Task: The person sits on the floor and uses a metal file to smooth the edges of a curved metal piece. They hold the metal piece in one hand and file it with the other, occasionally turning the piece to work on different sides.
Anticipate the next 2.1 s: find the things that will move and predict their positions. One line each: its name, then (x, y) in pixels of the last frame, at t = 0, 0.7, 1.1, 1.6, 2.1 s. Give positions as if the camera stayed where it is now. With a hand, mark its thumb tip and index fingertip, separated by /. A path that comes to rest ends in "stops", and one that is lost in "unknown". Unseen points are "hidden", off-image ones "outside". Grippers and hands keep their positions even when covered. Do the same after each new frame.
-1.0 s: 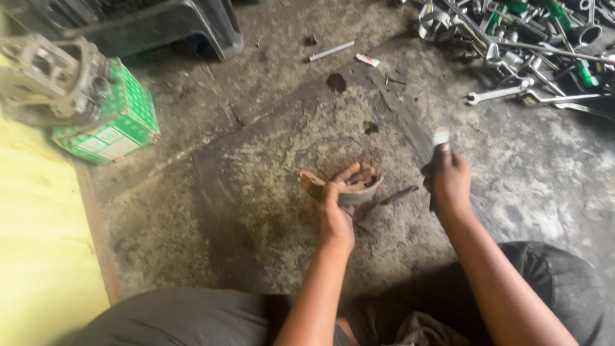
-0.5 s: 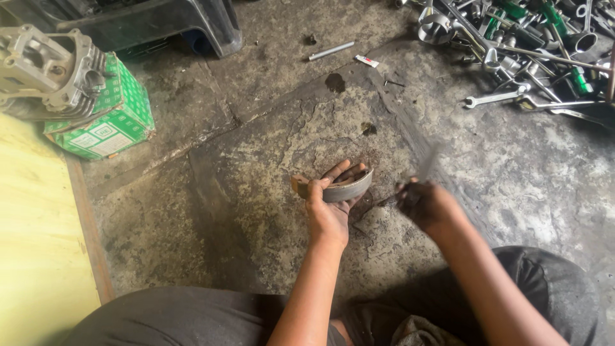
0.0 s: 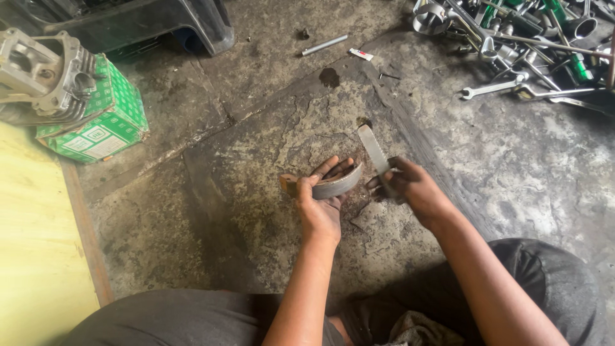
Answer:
flat metal file: (379, 161) (418, 161) (369, 177) (475, 139) (416, 153)
right hand: (390, 171)/(381, 168) (422, 170)/(409, 173) (402, 180)/(394, 184) (425, 154)/(418, 156) (403, 175)/(396, 184)

